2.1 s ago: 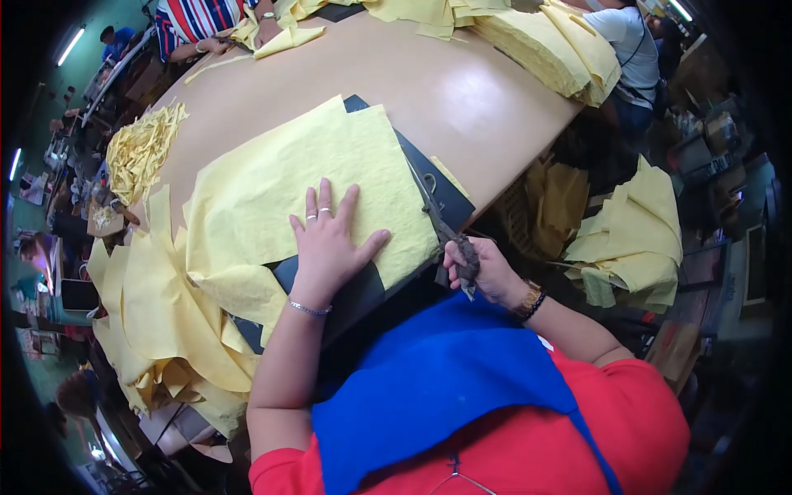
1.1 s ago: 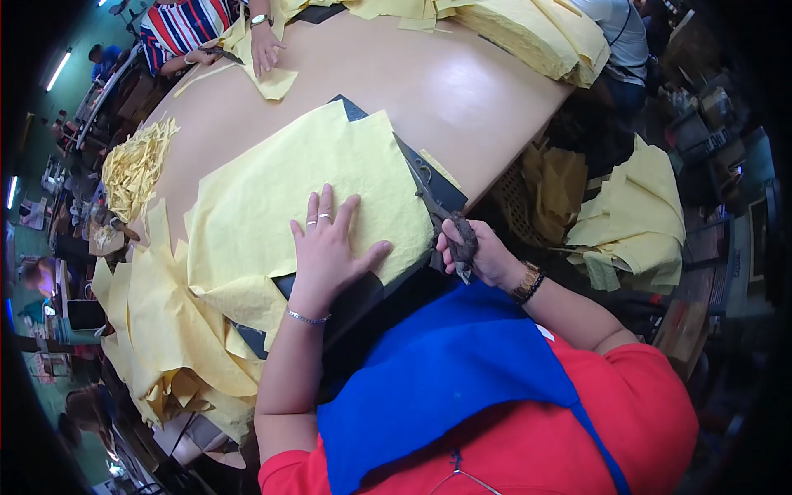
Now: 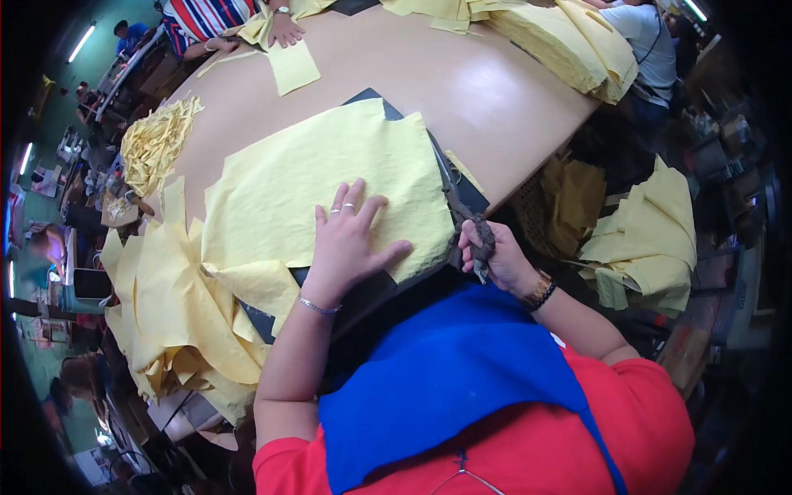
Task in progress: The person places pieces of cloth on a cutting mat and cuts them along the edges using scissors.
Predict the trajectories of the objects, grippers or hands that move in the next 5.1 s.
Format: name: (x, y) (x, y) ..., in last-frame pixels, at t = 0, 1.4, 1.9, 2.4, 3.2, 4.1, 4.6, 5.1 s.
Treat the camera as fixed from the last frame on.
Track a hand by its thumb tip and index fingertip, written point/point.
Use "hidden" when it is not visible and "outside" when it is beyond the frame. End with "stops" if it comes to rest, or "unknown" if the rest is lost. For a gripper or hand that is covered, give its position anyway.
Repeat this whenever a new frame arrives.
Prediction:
large scissors with wrapped handles: (464, 213) (532, 105) (543, 120) stops
notched yellow cloth piece: (322, 192) (158, 290) stops
yellow cloth piece with wide cutout: hidden hidden hidden hidden (653, 223) (641, 171) (629, 134) (321, 187)
left hand: (408, 246)/(380, 201) (254, 260)/(232, 237) (400, 198)/(386, 171) (402, 198)/(388, 171) (400, 198)/(392, 170) (407, 200)/(391, 173) (406, 194)/(386, 163) (255, 199)/(244, 188)
right hand: (468, 223)/(464, 244) (537, 123)/(543, 122) (491, 250)/(487, 229) (486, 233)/(486, 212) (614, 228)/(623, 221) (557, 197)/(566, 194) (601, 138)/(605, 131) (391, 274)/(365, 203)

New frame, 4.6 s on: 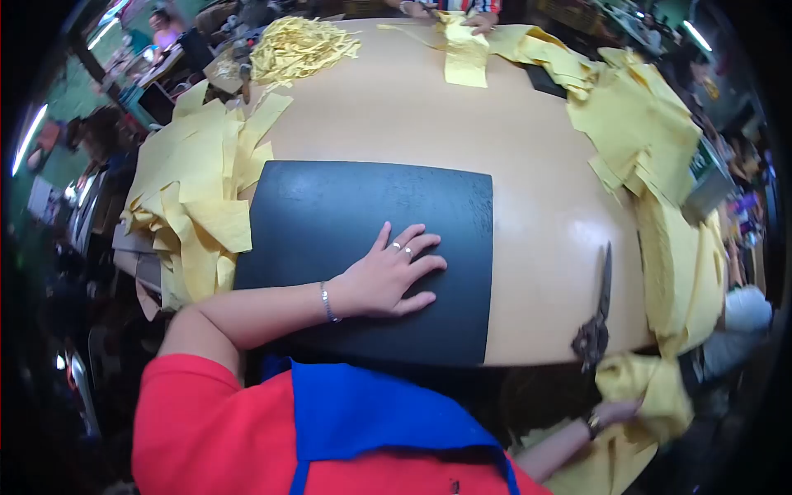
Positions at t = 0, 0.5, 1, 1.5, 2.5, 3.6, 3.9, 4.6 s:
yellow cloth piece with wide cutout: (646, 394) (369, 235) (384, 244) (370, 259) (377, 280) (384, 285) (389, 302) (354, 273)
long curved yellow cloth piece: hidden (383, 152) (396, 141) (385, 146) (385, 146) (401, 161) (451, 187) (447, 190)
V-shaped yellow cloth piece: hidden (407, 279) (430, 223) (402, 236) stops
left hand: (431, 299)/(440, 259) (314, 191)/(318, 166) (330, 213)/(328, 170) (325, 236)/(320, 187) (339, 318)/(345, 313) (344, 325)/(346, 324) (343, 325)/(348, 323) (325, 268)/(341, 254)
right hand: (625, 375)/(634, 371) (358, 348)/(387, 286) (548, 262)/(544, 256) (506, 286)/(564, 281) (451, 228)/(467, 213) (452, 227)/(474, 222) (558, 258)/(559, 265) (385, 281)/(412, 218)

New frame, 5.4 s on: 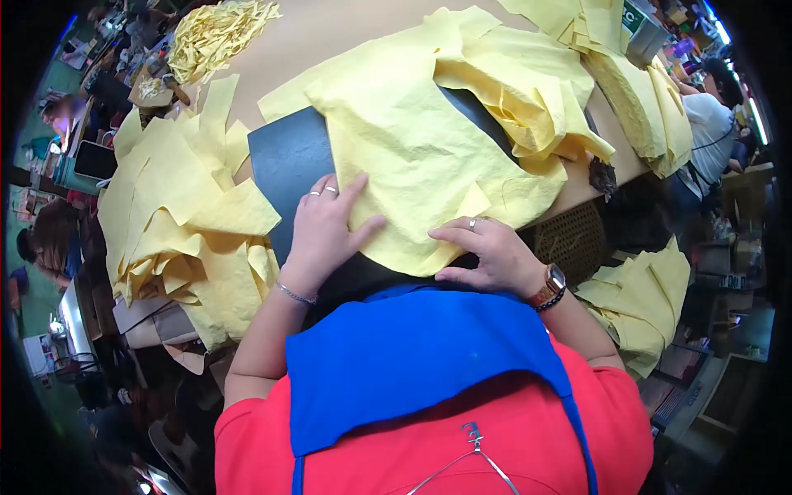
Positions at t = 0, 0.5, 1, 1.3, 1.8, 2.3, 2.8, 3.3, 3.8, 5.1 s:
yellow cloth piece with wide cutout: (415, 173) (336, 197) (315, 193) (322, 161) (270, 218) (180, 209) (173, 209) (173, 209) (173, 209) hidden
long curved yellow cloth piece: (495, 84) (495, 84) (495, 84) (495, 84) (495, 84) (524, 78) (469, 100) (449, 165) (405, 177) (165, 156)
V-shaped yellow cloth piece: (547, 68) (547, 68) (547, 68) (547, 68) (547, 68) (547, 68) (547, 68) (547, 68) (547, 68) (571, 113)
left hand: (369, 214)/(357, 175) (245, 206)/(241, 183) (202, 215)/(206, 192) (134, 216)/(144, 199) (205, 149)/(199, 148) (88, 179)/(82, 173) (283, 187)/(270, 147) (369, 146)/(392, 115) (300, 136)/(301, 141) (233, 159)/(220, 134)
right hand: (443, 274)/(439, 235) (473, 220)/(477, 201) (468, 196)/(466, 176) (524, 149)/(525, 147) (482, 130)/(483, 125) (503, 146)/(509, 134) (447, 167)/(452, 162) (468, 265)/(459, 261) (576, 148)/(575, 139) (462, 175)/(451, 149)

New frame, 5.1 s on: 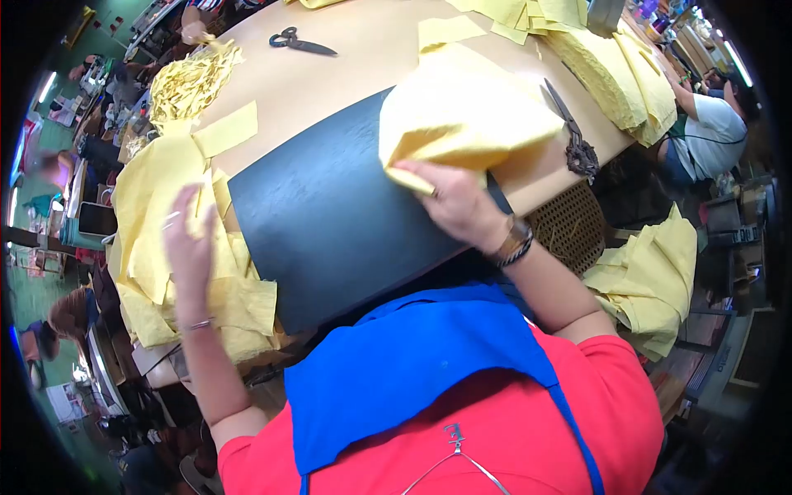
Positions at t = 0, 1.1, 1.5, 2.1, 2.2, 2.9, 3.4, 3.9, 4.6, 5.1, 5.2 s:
large scissors with wrapped handles: (573, 132) (570, 128) (579, 149) (490, 252) (488, 253) (452, 238) (448, 242) (453, 247) (460, 250) stops
V-shaped yellow cloth piece: (464, 111) (315, 141) (316, 167) (330, 153) (329, 150) (332, 161) (333, 164) (333, 167) hidden hidden hidden
left hand: (210, 210)/(196, 190) (337, 126)/(300, 104) (358, 172)/(338, 134) (388, 152)/(372, 112) (391, 167)/(374, 125) (403, 186)/(362, 137) unknown
right hand: (416, 190)/(401, 167) (576, 152)/(580, 140) (577, 164)/(581, 168) (527, 258)/(510, 282) (531, 261)/(508, 289) (477, 262)/(472, 278) (476, 272)/(472, 286) (479, 271)/(475, 284) (480, 276)/(480, 285) (480, 274)/(480, 282) (479, 269)/(479, 278)

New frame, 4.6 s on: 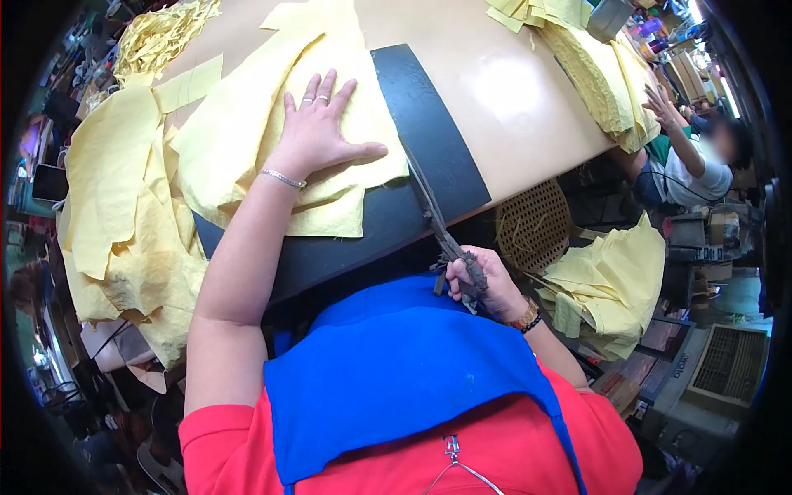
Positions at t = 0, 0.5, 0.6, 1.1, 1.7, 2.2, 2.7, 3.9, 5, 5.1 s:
large scissors with wrapped handles: (442, 231) (442, 227) (442, 225) (441, 225) (440, 221) (442, 225) (444, 224) (450, 219) stops
V-shaped yellow cloth piece: hidden hidden hidden hidden (308, 148) (313, 159) hidden (327, 178) stops
right hand: (452, 262)/(451, 273) (451, 261)/(450, 269) (451, 256)/(449, 265) (450, 254)/(448, 267) (448, 249)/(446, 265) (450, 250)/(448, 264) (453, 244)/(448, 263) (456, 238)/(447, 254) stops

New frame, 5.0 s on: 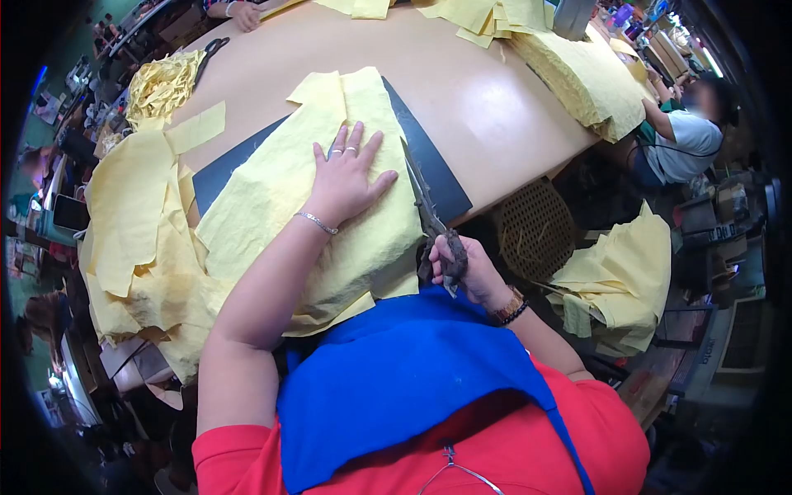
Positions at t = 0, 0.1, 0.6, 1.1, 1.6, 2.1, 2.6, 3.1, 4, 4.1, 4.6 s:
large scissors with wrapped handles: (433, 223) (433, 222) (436, 222) (436, 224) (439, 222) (439, 221) (441, 218) (443, 215) (457, 202) stops
V-shaped yellow cloth piece: (324, 198) (324, 198) (326, 198) (330, 200) (331, 199) (338, 195) (339, 199) (341, 204) (306, 197) (302, 204) (202, 205)
right hand: (438, 239)/(433, 255) (437, 237)/(434, 253) (441, 235)/(437, 253) (441, 236)/(437, 253) (444, 235)/(439, 252) (443, 233)/(439, 252) (444, 229)/(439, 250) (446, 222)/(440, 245) (461, 231)/(456, 243) (460, 228)/(455, 240) (465, 235)/(459, 249)

